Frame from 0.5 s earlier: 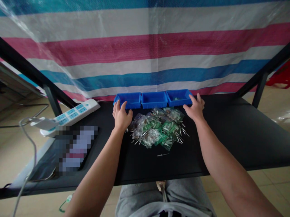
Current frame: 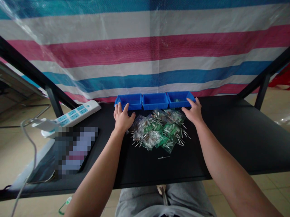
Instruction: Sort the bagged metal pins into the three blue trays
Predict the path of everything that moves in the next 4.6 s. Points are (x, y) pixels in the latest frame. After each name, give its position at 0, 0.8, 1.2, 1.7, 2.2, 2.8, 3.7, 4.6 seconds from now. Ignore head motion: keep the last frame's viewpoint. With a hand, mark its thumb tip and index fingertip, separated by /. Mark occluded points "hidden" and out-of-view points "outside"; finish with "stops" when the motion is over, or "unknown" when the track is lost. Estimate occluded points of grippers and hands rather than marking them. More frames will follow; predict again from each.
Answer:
small clear plastic bag: hidden hidden hidden (163, 115) (157, 119) (151, 111) (128, 103) (128, 103)
left hand: (134, 113)/(128, 104) (137, 114)/(131, 104) (143, 115)/(141, 107) (153, 120)/(153, 113) (153, 121)/(155, 121) (149, 115)/(148, 114) (145, 116)/(141, 108) (154, 122)/(156, 118)
right hand: (183, 108)/(186, 99) (172, 112)/(170, 109) (165, 126)/(167, 120) (166, 113)/(167, 117) (158, 122)/(161, 122) (163, 113)/(165, 102) (167, 115)/(164, 113) (163, 121)/(164, 124)

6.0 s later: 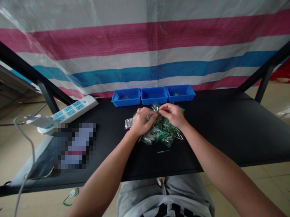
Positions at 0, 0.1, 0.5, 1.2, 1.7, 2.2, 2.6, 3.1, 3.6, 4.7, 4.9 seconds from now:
silver metal pin: (155, 111) (152, 110) (143, 95) (147, 96) (149, 97) stops
silver metal pin: hidden hidden hidden hidden hidden (155, 112) (154, 112) (157, 111) (151, 106) (144, 100) (146, 96)
left hand: (156, 115)/(157, 116) (154, 112)/(155, 110) (150, 109)/(146, 97) (150, 111)/(148, 102) (154, 116)/(157, 112) (154, 112)/(153, 116) (152, 111)/(153, 114) (154, 113)/(153, 107) (151, 109)/(149, 105) (143, 100)/(144, 100) (144, 98)/(145, 98)
right hand: (159, 111)/(160, 111) (160, 110)/(160, 110) (161, 113)/(159, 113) (161, 114)/(160, 116) (159, 116)/(159, 118) (156, 115)/(157, 117) (156, 113)/(158, 115) (156, 111)/(158, 114) (158, 110)/(158, 110) (164, 107)/(162, 110) (160, 108)/(158, 107)

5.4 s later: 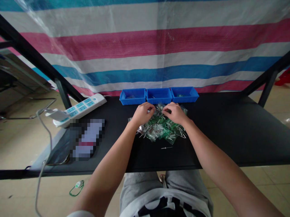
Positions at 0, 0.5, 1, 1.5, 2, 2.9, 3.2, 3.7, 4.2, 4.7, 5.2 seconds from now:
silver metal pin: hidden (162, 106) (161, 107) (162, 108) (161, 107) (152, 95) stops
left hand: (154, 109)/(155, 110) (159, 105)/(158, 112) (158, 106)/(156, 112) (160, 107)/(157, 109) (160, 107)/(160, 109) (156, 109)/(152, 97) (153, 109)/(152, 101) (153, 112)/(155, 112) (152, 112)/(153, 113) (157, 107)/(157, 108) (158, 106)/(156, 114)
right hand: (162, 111)/(163, 113) (166, 103)/(166, 105) (163, 107)/(164, 113) (164, 107)/(165, 114) (164, 106)/(161, 107) (163, 108)/(163, 104) (166, 107)/(164, 108) (165, 113)/(164, 114) (162, 112)/(164, 114) (164, 106)/(163, 113) (162, 109)/(162, 111)

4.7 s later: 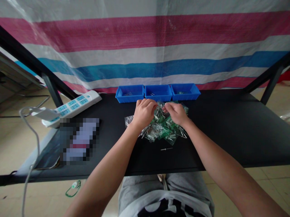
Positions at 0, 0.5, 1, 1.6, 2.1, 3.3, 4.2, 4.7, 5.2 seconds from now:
silver metal pin: (161, 106) (161, 107) (161, 106) (161, 104) (150, 91) (154, 92) stops
left hand: (156, 106)/(157, 107) (157, 104)/(155, 113) (159, 105)/(158, 110) (159, 102)/(158, 107) (153, 102)/(149, 93) (156, 112)/(156, 114) (157, 110)/(158, 104) (158, 109)/(160, 108) (157, 107)/(155, 106)
right hand: (164, 104)/(163, 112) (161, 108)/(162, 110) (162, 106)/(164, 112) (162, 104)/(162, 107) (166, 101)/(165, 104) (166, 109)/(163, 109) (163, 107)/(163, 110) (164, 106)/(166, 113) (165, 103)/(170, 112)

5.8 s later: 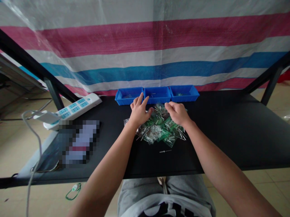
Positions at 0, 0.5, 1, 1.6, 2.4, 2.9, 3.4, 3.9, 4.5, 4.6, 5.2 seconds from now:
small clear plastic bag: hidden (142, 112) (142, 114) (158, 111) (158, 109) (157, 109) (160, 105) (131, 96) stops
left hand: (151, 109)/(149, 97) (139, 113)/(145, 111) (145, 118)/(144, 114) (156, 110)/(158, 109) (151, 110)/(154, 102) (152, 112)/(154, 99) (156, 110)/(157, 107) (141, 105)/(135, 93) (152, 112)/(147, 110) (155, 116)/(149, 111) (148, 107)/(147, 105)
right hand: (164, 104)/(169, 113) (165, 109)/(166, 112) (165, 109)/(166, 112) (158, 114)/(160, 116) (163, 110)/(160, 106) (161, 111)/(159, 106) (163, 104)/(163, 109) (163, 105)/(163, 108) (165, 104)/(165, 108) (166, 102)/(166, 107) (163, 106)/(163, 108)

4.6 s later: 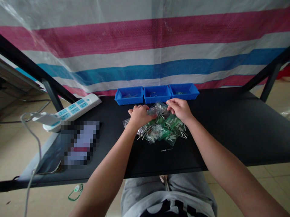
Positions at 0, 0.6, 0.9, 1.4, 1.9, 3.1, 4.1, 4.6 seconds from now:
small clear plastic bag: (152, 111) (150, 108) (159, 107) (160, 109) (159, 105) (129, 97) stops
left hand: (156, 114)/(149, 110) (149, 106)/(148, 104) (159, 107)/(156, 106) (157, 109)/(157, 111) (160, 109)/(158, 104) (134, 102)/(130, 96) (156, 111)/(157, 110) (155, 109)/(156, 111)
right hand: (167, 101)/(167, 106) (164, 105)/(164, 107) (161, 108)/(161, 109) (161, 112)/(162, 109) (162, 106)/(164, 108) (162, 108)/(163, 110) (160, 111)/(162, 112) (161, 113)/(161, 110)

